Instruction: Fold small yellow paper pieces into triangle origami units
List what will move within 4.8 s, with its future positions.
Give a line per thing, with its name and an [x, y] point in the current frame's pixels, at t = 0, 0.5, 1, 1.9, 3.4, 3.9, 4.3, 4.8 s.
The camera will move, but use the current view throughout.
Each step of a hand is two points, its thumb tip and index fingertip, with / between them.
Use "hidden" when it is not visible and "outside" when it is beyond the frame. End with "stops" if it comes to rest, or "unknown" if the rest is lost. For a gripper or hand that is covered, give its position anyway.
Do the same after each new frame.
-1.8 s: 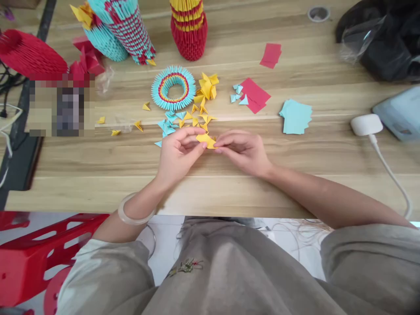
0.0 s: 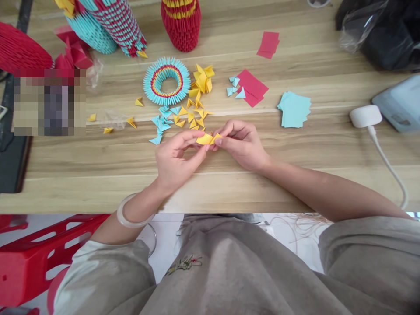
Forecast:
small yellow origami paper: [208, 139] [208, 143] [212, 138] [210, 150] [210, 151] [210, 149] [212, 142] [211, 147]
left hand: [211, 146]/[206, 135] [212, 149]/[207, 133] [213, 149]/[213, 143] [209, 147]/[208, 147] [208, 148]/[209, 151] [209, 146]/[208, 149] [210, 140]/[208, 139] [208, 149]/[209, 146]
right hand: [215, 142]/[223, 142] [209, 150]/[210, 140] [212, 149]/[217, 144] [217, 149]/[209, 152] [211, 149]/[213, 150] [211, 143]/[213, 142] [214, 146]/[213, 148] [210, 144]/[211, 143]

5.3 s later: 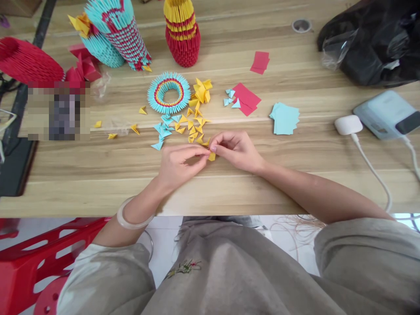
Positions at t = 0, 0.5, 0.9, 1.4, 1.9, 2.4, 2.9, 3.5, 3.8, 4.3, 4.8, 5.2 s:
small yellow origami paper: [212, 155] [210, 153] [211, 155] [210, 154] [203, 144] [205, 145] [206, 142] [206, 145] [204, 147] [207, 144] [206, 146] [205, 147]
left hand: [208, 154]/[212, 156] [204, 153]/[211, 152] [206, 153]/[213, 153] [204, 153]/[211, 152] [204, 148]/[205, 142] [208, 149]/[208, 147] [208, 148]/[208, 146] [208, 151]/[204, 144] [205, 146]/[202, 142] [209, 149]/[207, 144] [209, 150]/[205, 144] [207, 147]/[203, 143]
right hand: [207, 150]/[211, 152] [215, 145]/[213, 146] [210, 147]/[210, 148] [209, 152]/[212, 151] [209, 153]/[207, 151] [208, 157]/[210, 154] [208, 147]/[210, 147] [212, 155]/[207, 157] [211, 155]/[210, 161] [210, 150]/[207, 150] [211, 155]/[207, 158] [211, 154]/[210, 158]

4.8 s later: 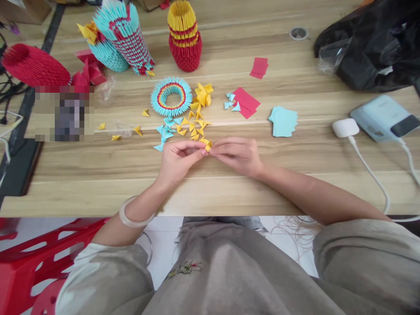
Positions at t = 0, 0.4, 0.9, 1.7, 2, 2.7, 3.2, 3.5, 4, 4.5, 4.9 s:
right hand: [212, 156]/[208, 158] [212, 155]/[211, 159] [210, 155]/[210, 152] [211, 146]/[212, 152] [212, 150]/[211, 151] [209, 150]/[213, 152] [214, 157]/[210, 157] [215, 158]/[210, 160] [213, 149]/[211, 154] [214, 154]/[209, 159] [209, 155]/[211, 158]

